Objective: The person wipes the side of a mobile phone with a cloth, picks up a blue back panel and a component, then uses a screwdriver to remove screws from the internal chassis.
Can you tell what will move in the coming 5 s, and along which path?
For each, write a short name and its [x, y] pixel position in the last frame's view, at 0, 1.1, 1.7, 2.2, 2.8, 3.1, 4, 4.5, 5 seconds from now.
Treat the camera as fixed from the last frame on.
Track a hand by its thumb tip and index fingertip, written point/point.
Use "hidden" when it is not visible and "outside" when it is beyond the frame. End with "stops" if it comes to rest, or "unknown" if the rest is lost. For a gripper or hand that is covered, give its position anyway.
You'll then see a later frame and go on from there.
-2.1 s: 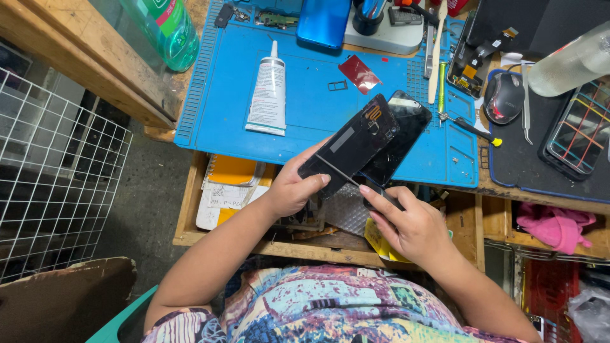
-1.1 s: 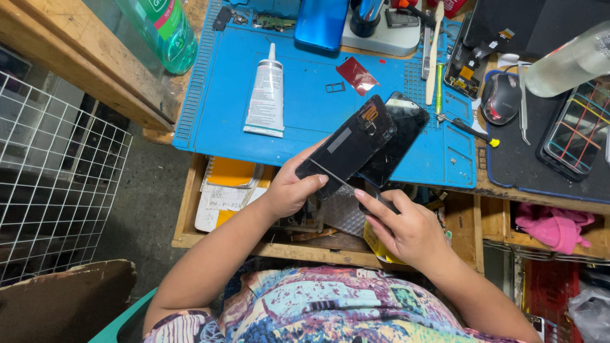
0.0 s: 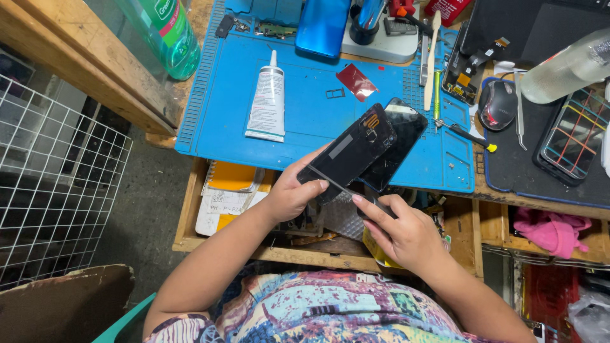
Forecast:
black phone display panel with orange flex cable: [348, 153] [348, 153] [348, 152] [348, 153] [349, 153] [348, 151] [365, 142] [358, 139] [330, 115]
dark electric rotary tool with thin metal shaft: [374, 207] [377, 203] [380, 201] [382, 201] [385, 201] [389, 203] [367, 223] [366, 224] [376, 230]
left hand: [325, 184]/[337, 145] [326, 184]/[338, 147] [327, 184]/[337, 147] [327, 185]/[339, 147] [327, 185]/[338, 147] [326, 178]/[336, 144] [324, 162]/[338, 158] [319, 161]/[330, 158] [287, 140]/[299, 130]
right hand: [365, 223]/[356, 196] [370, 217]/[362, 190] [373, 216]/[366, 188] [375, 215]/[368, 189] [378, 212]/[374, 185] [386, 216]/[384, 187] [371, 227]/[358, 198] [369, 228]/[358, 200] [381, 235]/[372, 205]

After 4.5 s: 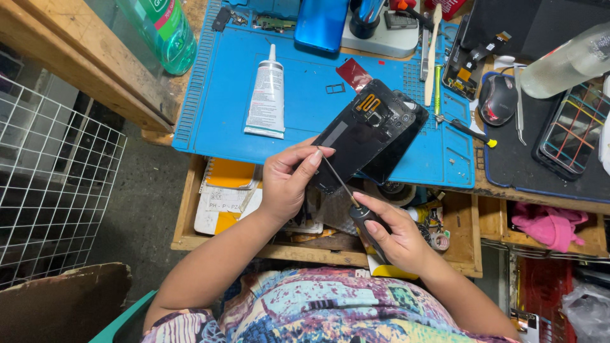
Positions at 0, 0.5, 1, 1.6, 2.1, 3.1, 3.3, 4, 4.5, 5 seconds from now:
black phone display panel with orange flex cable: [357, 134] [329, 111] [351, 141] [348, 144] [350, 148] stops
dark electric rotary tool with thin metal shaft: [365, 220] [375, 227] [379, 213] [380, 209] [377, 206] [380, 204] [381, 204] [386, 200] [389, 197] [384, 200]
left hand: [317, 157]/[328, 154] [285, 136]/[297, 126] [322, 162]/[312, 120] [322, 160]/[338, 138] [327, 164]/[341, 138] stops
right hand: [368, 225]/[357, 196] [380, 231]/[371, 201] [383, 221]/[373, 185] [373, 220]/[368, 188] [371, 220]/[363, 190] [374, 217]/[369, 188] [373, 218]/[368, 188] [379, 212]/[375, 183] [381, 210]/[377, 181] [377, 218]/[375, 180]

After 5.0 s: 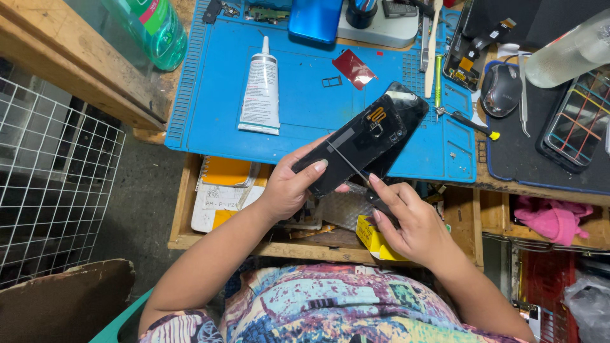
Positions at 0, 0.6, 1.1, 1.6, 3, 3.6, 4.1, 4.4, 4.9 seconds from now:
dark electric rotary tool with thin metal shaft: [383, 196] [390, 194] [383, 198] [381, 201] [396, 189] [380, 199] [374, 206] [380, 202] [373, 206]
left hand: [324, 164]/[338, 136] [324, 165]/[338, 137] [324, 164]/[338, 137] [325, 164]/[339, 137] [325, 165]/[339, 136] [329, 176]/[339, 136] stops
right hand: [376, 214]/[373, 176] [385, 211]/[383, 174] [377, 215]/[374, 180] [377, 217]/[372, 182] [389, 204]/[390, 168] [373, 217]/[366, 184] [367, 224]/[358, 191] [372, 220]/[364, 187] [368, 226]/[356, 193]

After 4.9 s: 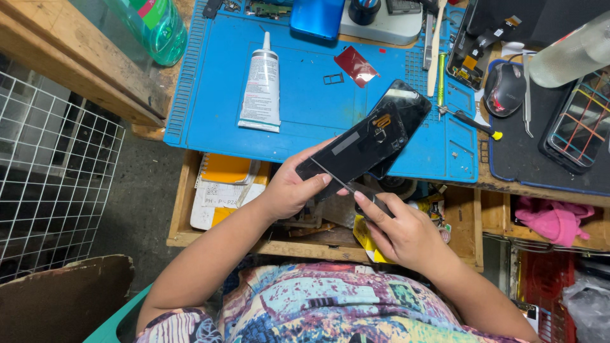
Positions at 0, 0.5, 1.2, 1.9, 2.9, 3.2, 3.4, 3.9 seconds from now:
black phone display panel with orange flex cable: [353, 151] [352, 150] [352, 159] [321, 173] [319, 187] stops
dark electric rotary tool with thin metal shaft: [375, 206] [375, 206] [389, 208] [391, 211] [382, 200] [380, 201] [382, 202] [390, 201]
left hand: [331, 176]/[343, 138] [329, 177]/[343, 139] [328, 183]/[328, 158] [311, 153]/[324, 136] [318, 155]/[337, 131] [321, 156]/[339, 136] stops
right hand: [369, 225]/[358, 193] [370, 226]/[357, 194] [384, 222]/[396, 181] [389, 229]/[397, 181] [374, 215]/[370, 186] [375, 216]/[370, 187] [376, 216]/[372, 188] [383, 216]/[380, 188]

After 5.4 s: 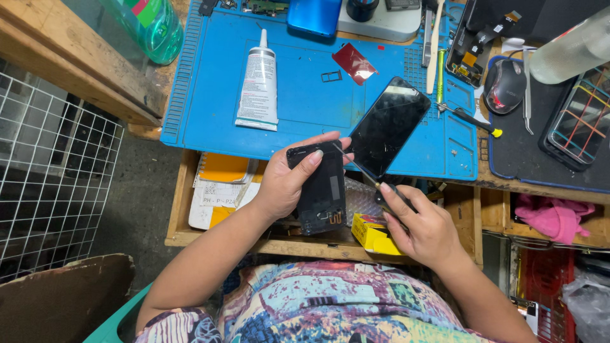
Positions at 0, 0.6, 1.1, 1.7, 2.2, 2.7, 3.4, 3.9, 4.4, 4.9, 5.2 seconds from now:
dark electric rotary tool with thin metal shaft: [393, 199] [395, 198] [393, 201] [393, 199] [393, 199] [391, 198] [393, 198] [393, 198] [380, 197] stops
right hand: [386, 214]/[383, 185] [389, 212]/[385, 184] [387, 216]/[384, 188] [388, 214]/[384, 185] [387, 214]/[383, 185] [385, 213]/[380, 185] [387, 212]/[382, 184] [385, 212]/[381, 184] [375, 215]/[368, 187] stops

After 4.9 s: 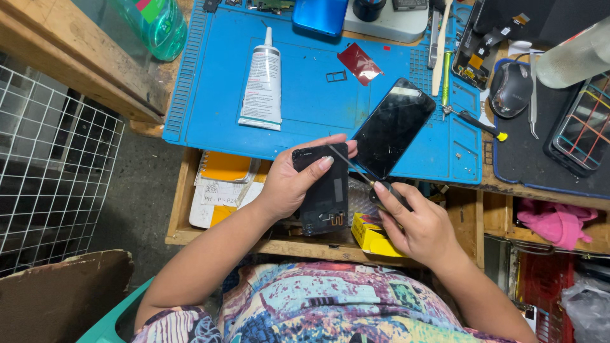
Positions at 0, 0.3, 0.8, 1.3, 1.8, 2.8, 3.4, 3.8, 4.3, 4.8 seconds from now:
black phone display panel with orange flex cable: [322, 190] [322, 190] [322, 190] [323, 191] [324, 190] [345, 191] [341, 193] [341, 192] [297, 165] [366, 201]
dark electric rotary tool with thin metal shaft: [388, 197] [384, 198] [381, 200] [378, 199] [376, 202] [378, 233] [375, 234] [375, 232] [387, 238] [428, 219]
left hand: [329, 160]/[343, 137] [329, 161]/[343, 136] [329, 161]/[343, 135] [331, 164]/[344, 137] [331, 163]/[346, 136] [348, 149]/[362, 146] [337, 153]/[348, 150] [332, 155]/[344, 151] [269, 128]/[279, 124] [367, 183]/[388, 137]
right hand: [381, 213]/[375, 185] [377, 213]/[372, 185] [375, 217]/[368, 188] [372, 216]/[365, 187] [368, 218]/[362, 188] [383, 241]/[366, 198] [377, 245]/[363, 201] [374, 246]/[367, 198] [385, 250]/[389, 201] [418, 236]/[412, 187]

